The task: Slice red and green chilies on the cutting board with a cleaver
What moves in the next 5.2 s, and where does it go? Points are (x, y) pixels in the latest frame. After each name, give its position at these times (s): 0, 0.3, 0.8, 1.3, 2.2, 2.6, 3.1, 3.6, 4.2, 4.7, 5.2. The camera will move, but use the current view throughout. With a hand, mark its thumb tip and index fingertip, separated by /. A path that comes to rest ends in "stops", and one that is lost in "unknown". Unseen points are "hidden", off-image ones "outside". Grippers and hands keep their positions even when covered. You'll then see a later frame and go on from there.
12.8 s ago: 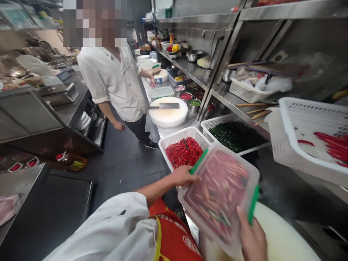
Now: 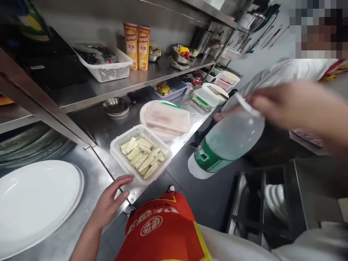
large clear water bottle with green label and white handle: (226, 141) (216, 142) (202, 119) (209, 113) (206, 115) (207, 113) (207, 112) (208, 112) (222, 98) (258, 85) (279, 71)
small white bottle cap: hidden hidden hidden hidden hidden hidden (205, 106) (201, 113) (214, 101) (257, 72) (285, 53)
left hand: (129, 190)/(134, 181) (182, 172)/(181, 166) (201, 123)/(198, 124) (205, 106)/(204, 106) (211, 109)/(209, 111) (210, 109)/(209, 110) (198, 101)/(195, 100) (201, 100)/(195, 97) (218, 78)/(214, 80) unknown
right hand: (238, 121)/(239, 122) (225, 126)/(225, 127) (208, 111)/(206, 110) (211, 111)/(210, 109) (217, 110)/(216, 110) (220, 106)/(221, 107) (205, 107)/(202, 106) (203, 113)/(200, 113) (216, 101)/(212, 99) (258, 74)/(257, 65) (285, 56)/(289, 42)

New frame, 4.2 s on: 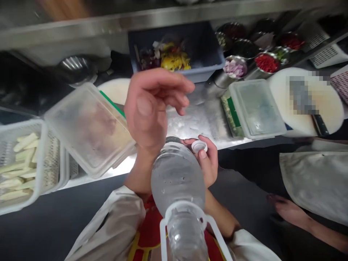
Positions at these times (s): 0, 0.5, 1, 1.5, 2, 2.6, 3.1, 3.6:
large clear water bottle with green label and white handle: (178, 185) hidden hidden hidden hidden hidden (230, 130) (214, 129)
small white bottle cap: (199, 147) hidden hidden hidden hidden hidden (242, 122) (227, 118)

